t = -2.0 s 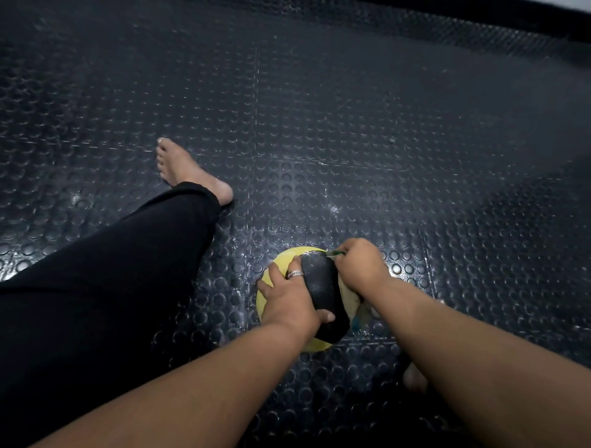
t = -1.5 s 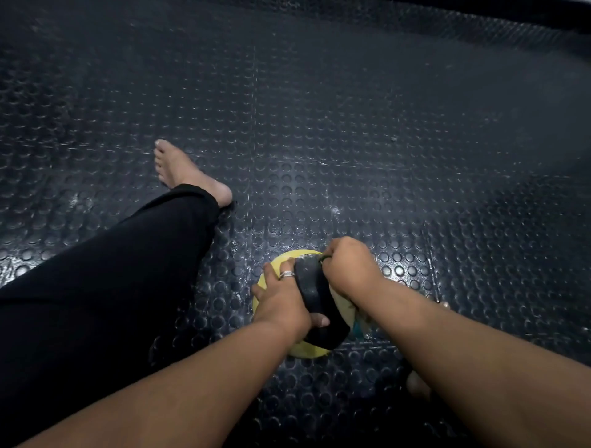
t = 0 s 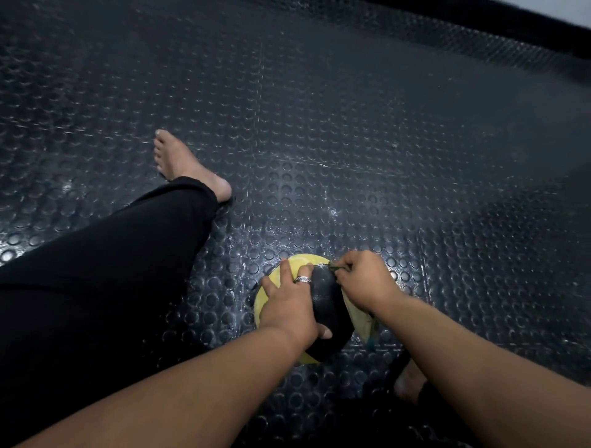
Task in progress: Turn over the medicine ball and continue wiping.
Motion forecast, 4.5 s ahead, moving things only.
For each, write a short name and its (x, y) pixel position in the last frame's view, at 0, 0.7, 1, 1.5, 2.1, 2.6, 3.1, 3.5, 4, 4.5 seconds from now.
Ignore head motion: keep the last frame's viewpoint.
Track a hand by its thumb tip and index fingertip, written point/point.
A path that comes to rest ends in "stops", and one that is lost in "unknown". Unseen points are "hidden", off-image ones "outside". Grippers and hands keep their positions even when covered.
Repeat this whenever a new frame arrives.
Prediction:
yellow and black medicine ball: (306, 308) (306, 304) (306, 305) (306, 306) (305, 306) (305, 306) (308, 307) (313, 307) (319, 311) (321, 310)
beige rag with teal patch: (360, 316) (342, 332) (347, 304) (346, 305) (350, 303) (347, 303) (358, 342) (356, 323) (358, 319) (359, 318)
left hand: (327, 330)/(309, 262) (322, 320)/(306, 257) (326, 325)/(307, 259) (325, 326)/(305, 258) (323, 326)/(304, 259) (325, 327)/(307, 258) (334, 329)/(311, 258) (318, 319)/(307, 263) (333, 328)/(309, 257) (335, 322)/(310, 254)
right hand: (344, 269)/(334, 272) (337, 278)/(328, 284) (343, 261)/(336, 266) (341, 258)/(336, 260) (341, 259)/(335, 261) (342, 259)/(338, 262) (346, 288)/(342, 291) (351, 270)/(340, 269) (354, 268)/(347, 267) (358, 265)/(351, 265)

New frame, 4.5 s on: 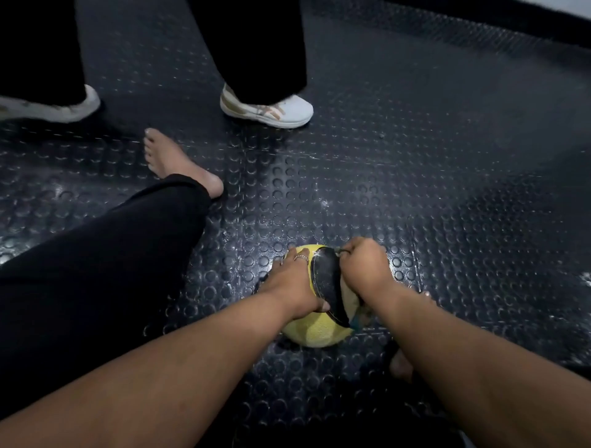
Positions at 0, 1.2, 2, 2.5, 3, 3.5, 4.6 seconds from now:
beige rag with teal patch: (352, 301) (342, 324) (350, 305) (347, 319) (327, 269) hidden (315, 247)
left hand: (329, 306)/(303, 243) (328, 302)/(301, 242) (326, 304)/(301, 242) (327, 308)/(302, 244) (326, 299)/(304, 244) (325, 296)/(313, 260) (320, 289)/(309, 266)
right hand: (349, 250)/(342, 251) (334, 264)/(328, 265) (343, 252)/(336, 255) (332, 262)/(326, 263) (333, 268)/(324, 265) (314, 249)/(305, 250) (319, 258)/(308, 259)

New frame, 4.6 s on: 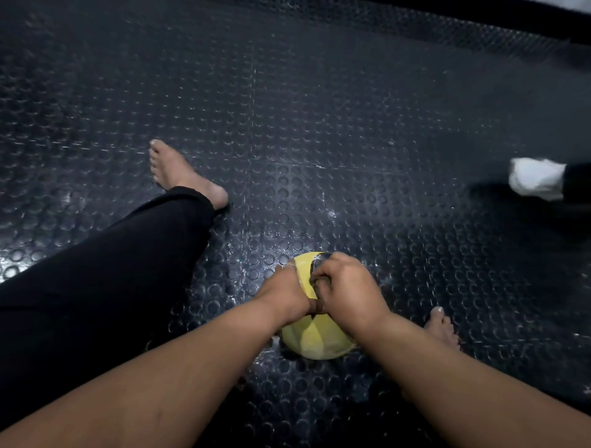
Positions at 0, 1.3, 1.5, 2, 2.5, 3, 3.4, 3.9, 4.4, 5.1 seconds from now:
yellow and black medicine ball: (318, 306) (325, 308) (322, 308) (309, 302) (299, 305) (297, 311) (299, 312) (293, 329) (306, 330) (312, 331)
beige rag with teal patch: (320, 264) (348, 314) (351, 326) (341, 313) (318, 323) (338, 332) (333, 307) (339, 344) (344, 347) (361, 332)
left hand: (325, 308)/(314, 282) (337, 316)/(314, 275) (328, 311)/(314, 282) (299, 291)/(272, 249) (299, 315)/(274, 261) (283, 349)/(290, 280) (282, 346)/(296, 285) (299, 344)/(271, 285) (311, 348)/(290, 283) (318, 359)/(304, 293)
right hand: (325, 276)/(313, 276) (326, 261)/(314, 260) (332, 278)/(318, 275) (330, 290)/(327, 268) (310, 286)/(311, 266) (324, 295)/(321, 281) (332, 276)/(338, 257) (327, 298)/(323, 295) (333, 289)/(328, 290) (331, 277)/(329, 278)

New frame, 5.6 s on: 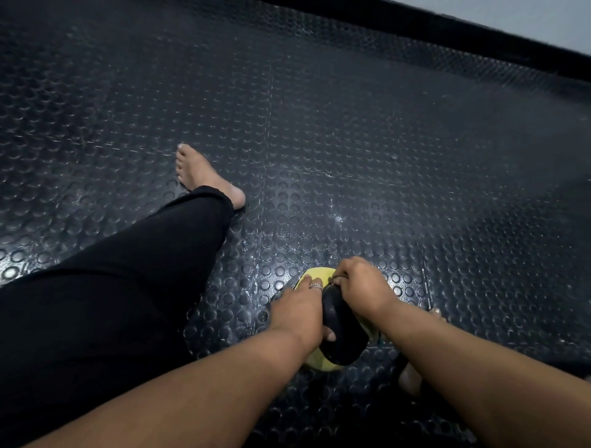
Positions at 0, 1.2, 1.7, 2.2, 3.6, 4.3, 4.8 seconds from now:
yellow and black medicine ball: (324, 319) (325, 313) (326, 312) (326, 310) (319, 310) (318, 283) (319, 279)
beige rag with teal patch: (368, 326) (360, 319) (327, 290) (365, 312) (372, 317) (358, 295) (324, 262)
left hand: (333, 338)/(319, 280) (338, 320)/(318, 281) (332, 317)/(312, 278) (333, 316)/(313, 275) (322, 280)/(293, 265) (312, 309)/(316, 244) (316, 299)/(324, 237)
right hand: (338, 276)/(335, 277) (340, 266)/(338, 268) (328, 292)/(322, 292) (342, 260)/(342, 263) (372, 292)/(361, 303) (340, 256)/(351, 249) (331, 257)/(326, 256)

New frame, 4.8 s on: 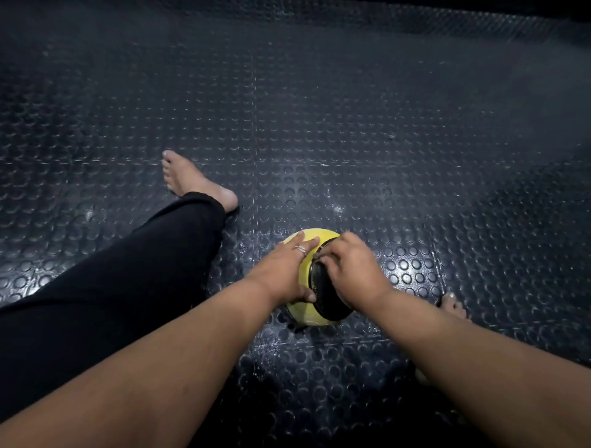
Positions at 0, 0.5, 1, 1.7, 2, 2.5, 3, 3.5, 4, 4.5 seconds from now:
yellow and black medicine ball: (316, 277) (315, 277) (309, 276) (306, 273) (313, 273) (307, 279) (305, 291) (308, 303) (318, 311) (322, 310)
beige rag with teal patch: (319, 259) (313, 265) (383, 267) (303, 240) (333, 246) (344, 264) (346, 322) (348, 295) (359, 305) (367, 299)
left hand: (314, 299)/(318, 232) (308, 299)/(310, 233) (294, 297)/(291, 236) (302, 276)/(296, 234) (322, 285)/(307, 225) (309, 293)/(298, 230) (303, 316)/(294, 245) (296, 334)/(295, 268) (296, 296)/(273, 267) (297, 272)/(279, 274)
right hand: (326, 253)/(320, 253) (317, 266)/(315, 265) (389, 246)/(385, 248) (305, 230)/(314, 215) (342, 222)/(339, 225) (360, 250)/(357, 259) (368, 295)/(364, 303) (365, 275)/(353, 281) (369, 279)/(362, 275) (343, 282)/(361, 269)

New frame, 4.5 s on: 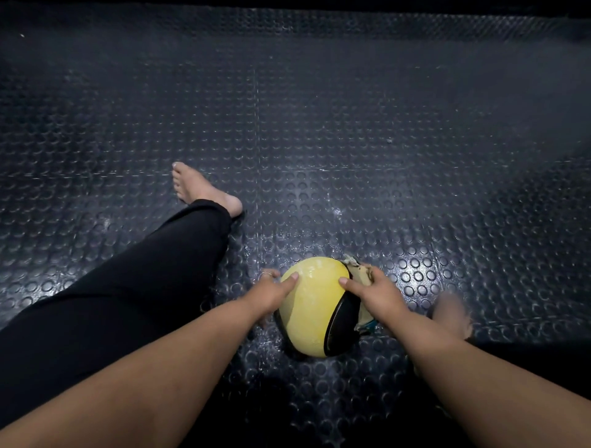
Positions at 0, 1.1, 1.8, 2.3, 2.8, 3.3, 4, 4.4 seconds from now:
yellow and black medicine ball: (320, 307) (326, 291) (328, 284) (319, 287) (303, 270) stops
beige rag with teal patch: (363, 296) (361, 239) (363, 255) (356, 268) (331, 280) (325, 244) (343, 279) (339, 280)
left hand: (297, 271)/(281, 274) (308, 313)/(318, 256) (298, 310)/(322, 256) (317, 322)/(313, 249) (307, 274)/(279, 227) (311, 278)/(288, 228) (315, 278)/(293, 229) (317, 276)/(292, 227)
right hand: (339, 279)/(358, 268) (362, 249)/(365, 233) (351, 241)/(353, 223) (350, 253)/(347, 236) (330, 244)/(334, 237) (325, 228)/(324, 222) (343, 244)/(339, 239) (345, 244)/(342, 242)

